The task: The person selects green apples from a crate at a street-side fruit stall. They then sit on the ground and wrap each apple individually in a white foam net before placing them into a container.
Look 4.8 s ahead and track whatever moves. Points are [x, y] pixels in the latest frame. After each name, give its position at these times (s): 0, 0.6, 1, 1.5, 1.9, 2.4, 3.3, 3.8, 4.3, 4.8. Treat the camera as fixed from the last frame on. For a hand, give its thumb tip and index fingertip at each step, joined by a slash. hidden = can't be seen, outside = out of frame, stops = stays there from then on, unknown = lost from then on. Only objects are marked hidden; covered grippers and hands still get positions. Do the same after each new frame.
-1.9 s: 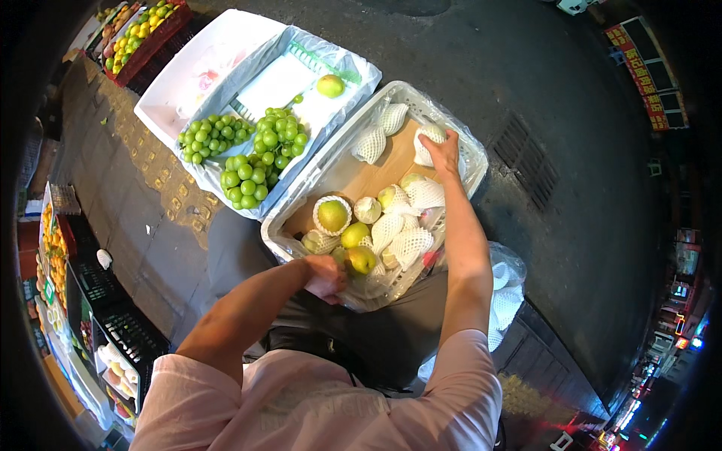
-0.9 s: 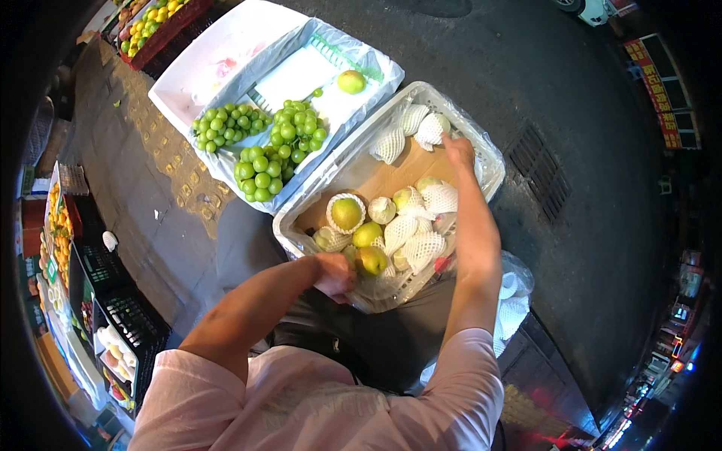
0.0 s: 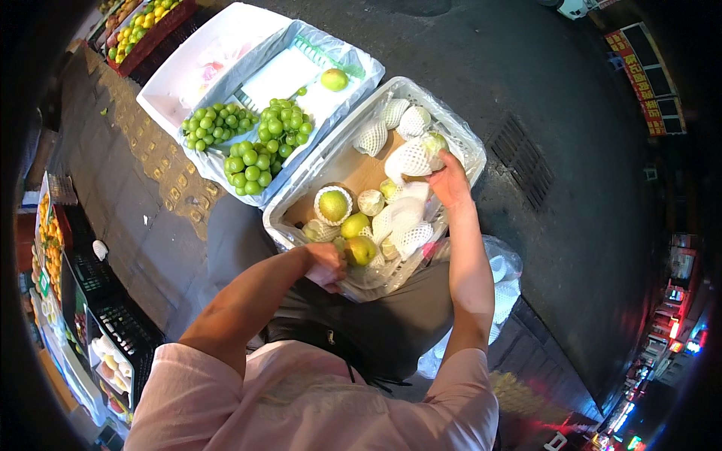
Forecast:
paper-wrapped green apple: [429, 151] [395, 191] [354, 199] [355, 204] [359, 190] [341, 190] [338, 223] [363, 181] [406, 150] [395, 146]
white foam net: [408, 160] [369, 182] [345, 167] [335, 169] [345, 177] [343, 191] [340, 225] [363, 185] [402, 155] [392, 150]
left hand: [336, 290]/[331, 273] [363, 227]/[356, 202] [341, 177]/[338, 164] [326, 166]/[321, 156] [342, 188]/[344, 183] [350, 206]/[350, 168] [348, 194]/[359, 202] [344, 196]/[347, 222] [349, 258]/[338, 248] [347, 257]/[339, 249]
right hand: [441, 150]/[432, 138] [406, 190]/[395, 174] [382, 187]/[355, 185] [366, 219]/[379, 177] [354, 195]/[381, 170] [369, 186]/[372, 168] [351, 190]/[361, 169] [351, 192]/[379, 165] [402, 139]/[408, 142] [395, 144]/[401, 150]

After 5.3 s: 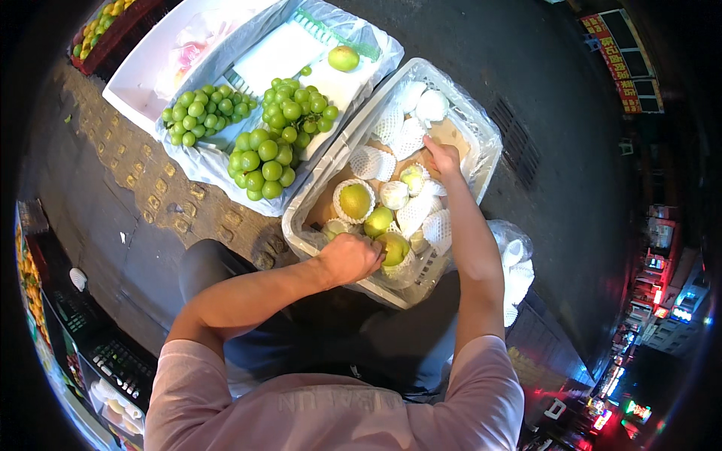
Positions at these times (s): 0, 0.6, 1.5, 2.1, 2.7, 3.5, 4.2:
apple in white foam net: [414, 179] [435, 162] [448, 129] stops
apple in white foam net: hidden hidden hidden [442, 206] [446, 170] [384, 208] [468, 158]
left hand: [382, 258]/[372, 248] [380, 260]/[366, 252] [384, 259]/[374, 251] [382, 259]/[369, 254] [382, 256]/[372, 247] [394, 232]/[378, 175] [379, 269]/[379, 243]
right hand: [420, 140]/[426, 149] [436, 153]/[442, 152] [447, 147]/[456, 145] [425, 215]/[429, 194] [461, 156]/[442, 158] [402, 187]/[380, 185] [456, 146]/[469, 151]

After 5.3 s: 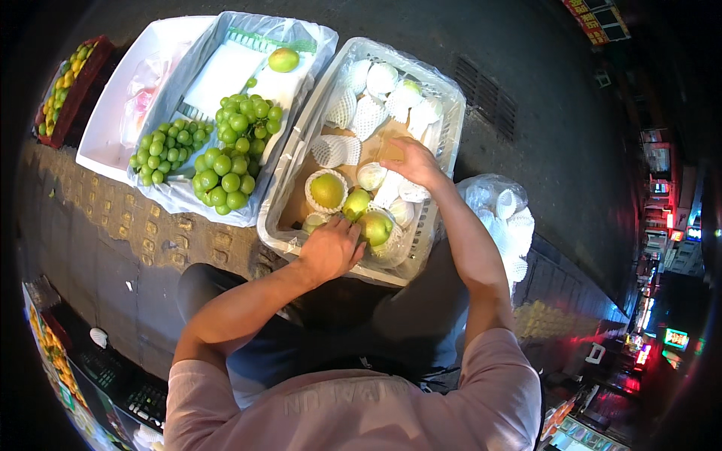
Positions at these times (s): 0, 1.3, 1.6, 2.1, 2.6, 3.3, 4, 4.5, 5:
paper-wrapped green apple: [371, 176] [360, 181] [355, 173] [352, 174] [356, 182] [341, 175] [343, 210] [326, 189] [397, 131]
white foam net: [335, 151] [347, 151] [341, 157] [338, 169] [355, 182] [341, 175] [344, 212] [325, 191] [394, 136]
left hand: [362, 245]/[354, 231] [331, 166]/[331, 158] [334, 174]/[329, 169] [344, 190]/[342, 185] [360, 214]/[347, 155] [333, 175]/[339, 154] [344, 177]/[357, 181] [300, 157]/[341, 174] [354, 225]/[341, 224]
right hand: [385, 165]/[391, 139] [350, 197]/[373, 142] [343, 192]/[365, 144] [352, 183]/[360, 150] [382, 168]/[364, 156] [351, 181]/[348, 149] [349, 169]/[335, 162] [326, 217]/[336, 154] [400, 119]/[396, 120]

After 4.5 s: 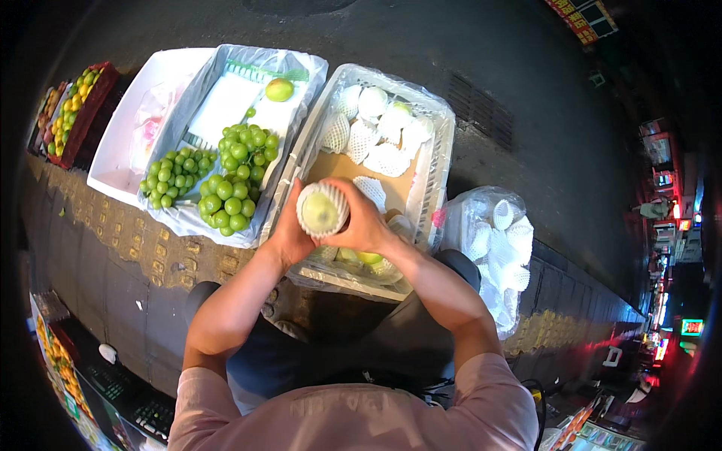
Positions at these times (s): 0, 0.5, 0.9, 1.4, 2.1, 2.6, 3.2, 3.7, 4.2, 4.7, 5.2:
paper-wrapped green apple: [323, 210] [391, 151] stops
white foam net: [323, 212] [388, 156] stops
bunch of white foam nets: hidden [372, 190] [372, 190] [364, 197] [443, 182] [508, 288] [508, 260] [512, 253] [499, 258] stops
green apple with a red blush: [370, 256] [370, 256] [370, 256] [370, 256] [370, 256] [370, 256] [370, 256] [370, 256] [365, 248] [357, 197] [386, 171]
white foam net: hidden [387, 257] [387, 257] [387, 257] [387, 257] [387, 257] [387, 257] [387, 257] [364, 234] [336, 208] [360, 201]
left hand: [298, 180]/[337, 195] [352, 244]/[340, 243] [352, 246]/[341, 245] [353, 246]/[340, 245] [349, 249]/[340, 247] [348, 257]/[343, 249] [351, 257]/[344, 251] [357, 260]/[346, 254] [345, 237]/[336, 239] [346, 215]/[333, 184] [332, 190]/[338, 193]
right hand: [324, 235]/[330, 176] [393, 140]/[390, 141] [394, 134]/[384, 139] [364, 177]/[375, 180] [437, 174]/[447, 156] [518, 282]/[533, 272] [481, 270]/[500, 263] [509, 251]/[526, 247] [357, 262]/[365, 220] [359, 197]/[355, 175] [404, 161]/[379, 154]

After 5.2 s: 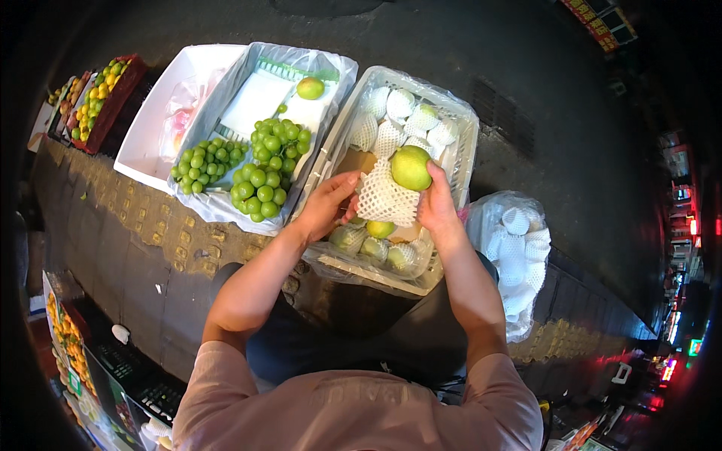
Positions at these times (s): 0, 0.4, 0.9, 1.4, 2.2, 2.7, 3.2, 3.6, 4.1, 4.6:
green apple with a red blush: [412, 168] [425, 157] [397, 179] [382, 197] [364, 203] [379, 193] [380, 178] [373, 183] [359, 195] [366, 221]
white foam net: [386, 196] [364, 177] [357, 172] [354, 172] [329, 168] [359, 168] [363, 173] [365, 187] [353, 203] [367, 224]
left hand: [360, 184]/[365, 188] [347, 185]/[344, 183] [346, 183]/[338, 174] [343, 178]/[346, 175] [331, 186]/[330, 179] [356, 187]/[354, 177] [356, 184]/[355, 183] [367, 198]/[354, 155] [343, 174]/[362, 174] [369, 195]/[377, 197]
right hand: [428, 160]/[405, 153] [445, 151]/[420, 152] [410, 183]/[389, 172] [396, 202]/[378, 179] [367, 216]/[359, 195] [383, 204]/[377, 185] [365, 193]/[385, 166] [379, 179]/[372, 176] [365, 198]/[368, 171] [371, 192]/[365, 191]

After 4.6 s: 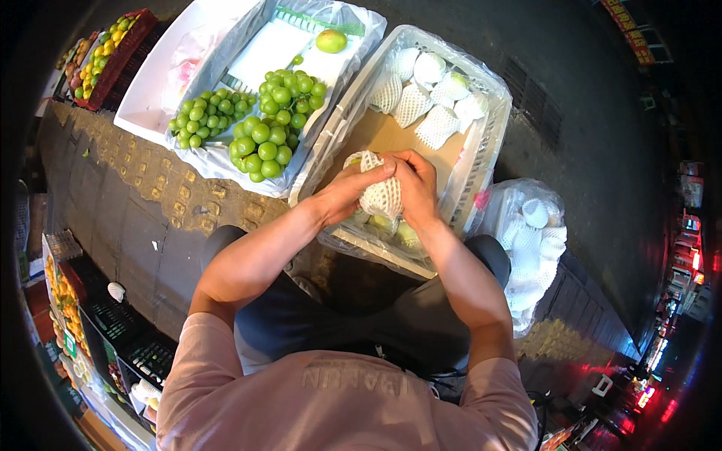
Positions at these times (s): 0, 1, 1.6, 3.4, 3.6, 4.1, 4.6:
green apple with a red blush: [380, 189] [382, 154] [392, 157] [468, 130] stops
white foam net: [380, 193] [382, 155] [393, 158] [467, 132] stops
green apple in open foam net: [367, 177] [367, 177] [367, 177] [367, 177] [367, 177] [365, 160] [406, 68]
left hand: [387, 162]/[395, 165] [349, 138]/[369, 146] [387, 156]/[366, 132] [397, 235]/[399, 217] [391, 241]/[389, 230] [393, 239]/[388, 232] [394, 236]/[387, 230]
right hand: [390, 159]/[383, 157] [359, 183]/[384, 137] [378, 175]/[405, 135] [409, 103]/[438, 85] [392, 114]/[416, 90] [355, 171]/[376, 138] [398, 65]/[427, 70]

